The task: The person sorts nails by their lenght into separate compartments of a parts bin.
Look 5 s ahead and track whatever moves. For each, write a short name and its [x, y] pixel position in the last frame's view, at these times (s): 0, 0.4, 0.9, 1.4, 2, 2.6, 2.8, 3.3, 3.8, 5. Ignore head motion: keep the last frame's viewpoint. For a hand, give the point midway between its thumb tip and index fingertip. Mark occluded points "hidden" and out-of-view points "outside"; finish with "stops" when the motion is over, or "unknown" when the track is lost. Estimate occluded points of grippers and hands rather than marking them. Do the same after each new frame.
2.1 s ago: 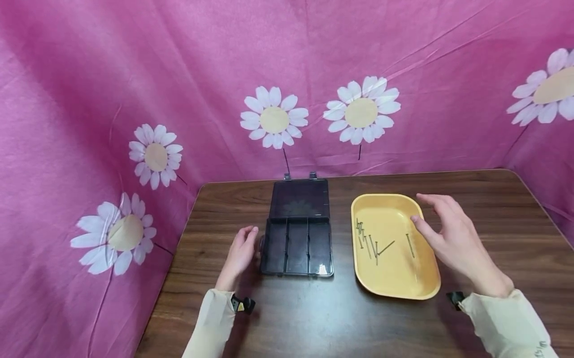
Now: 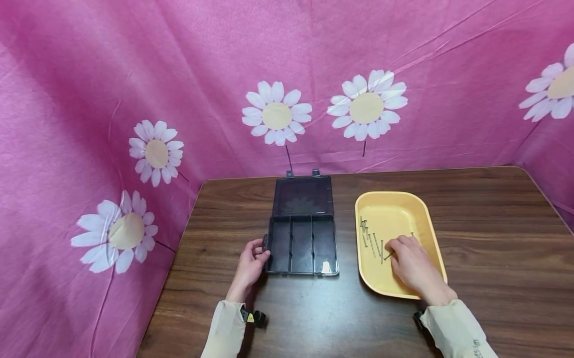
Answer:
long metal nail: [388, 256] [390, 261] [391, 263] [391, 263] [392, 261] [393, 260] [394, 256] [398, 244] [398, 239] [372, 239]
right hand: [399, 255] [401, 260] [403, 267] [404, 270] [403, 271] [402, 265] [402, 260] [405, 246] [405, 238] [377, 234]

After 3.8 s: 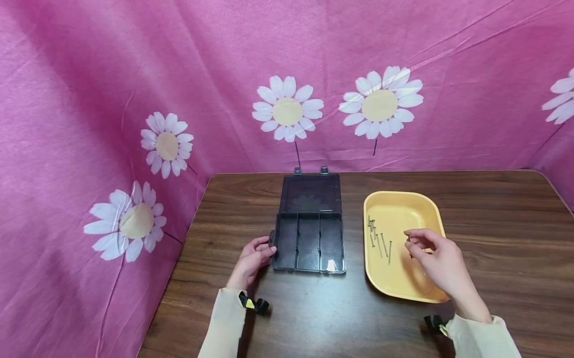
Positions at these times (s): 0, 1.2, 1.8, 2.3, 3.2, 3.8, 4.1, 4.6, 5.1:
long metal nail: [408, 241] [381, 240] [345, 240] [326, 246] [316, 247] [312, 247] [311, 247] [310, 248] [307, 256]
right hand: [415, 240] [387, 235] [348, 242] [330, 247] [321, 249] [318, 249] [317, 249] [317, 248] [323, 245]

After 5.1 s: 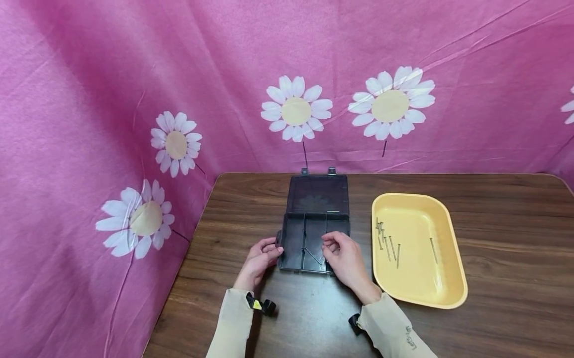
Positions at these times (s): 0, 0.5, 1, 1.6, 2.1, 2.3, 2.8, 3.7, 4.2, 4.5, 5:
long metal nail: [398, 256] [398, 256] [398, 256] [398, 256] [398, 256] [398, 256] [399, 251] [402, 254] [410, 255] [414, 256] [414, 261]
right hand: [330, 246] [337, 242] [365, 237] [408, 236] [416, 243] [412, 246] [409, 251] [412, 256] [421, 258] [426, 261] [430, 265]

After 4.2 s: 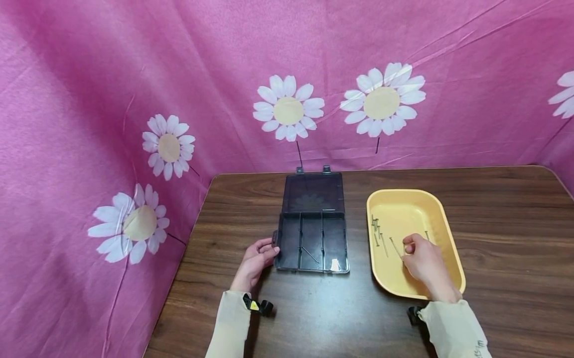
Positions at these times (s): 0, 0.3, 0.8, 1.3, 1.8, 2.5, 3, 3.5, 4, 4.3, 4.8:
long metal nail: [404, 251] [409, 252] [409, 256] [407, 257] [407, 257] [410, 253] [413, 249] [410, 244] [411, 236] [410, 233] [399, 226]
right hand: [416, 253] [421, 256] [424, 259] [420, 264] [420, 267] [421, 260] [421, 253] [416, 245] [419, 237] [417, 234] [405, 227]

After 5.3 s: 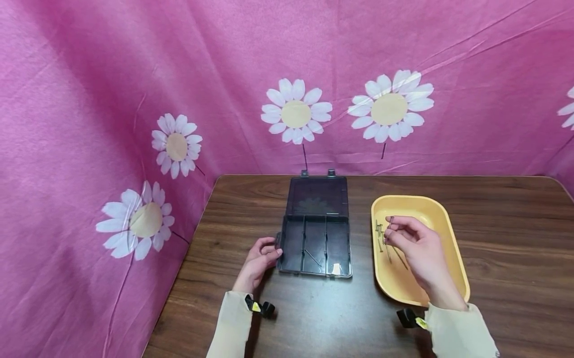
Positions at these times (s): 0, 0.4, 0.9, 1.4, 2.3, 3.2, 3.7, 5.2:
long metal nail: [387, 229] [367, 231] [344, 238] [333, 238] [322, 240] [319, 241] stops
right hand: [394, 229] [373, 231] [349, 239] [338, 238] [328, 241] [326, 241] [327, 239] [366, 231]

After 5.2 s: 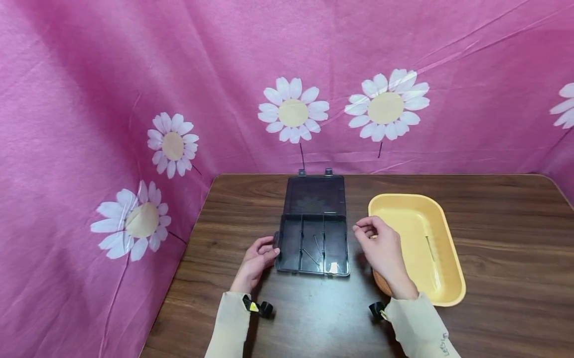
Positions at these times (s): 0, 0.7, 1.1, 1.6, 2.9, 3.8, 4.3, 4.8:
right hand: [364, 229] [409, 232] [410, 241] [405, 249] [406, 265] [406, 263] stops

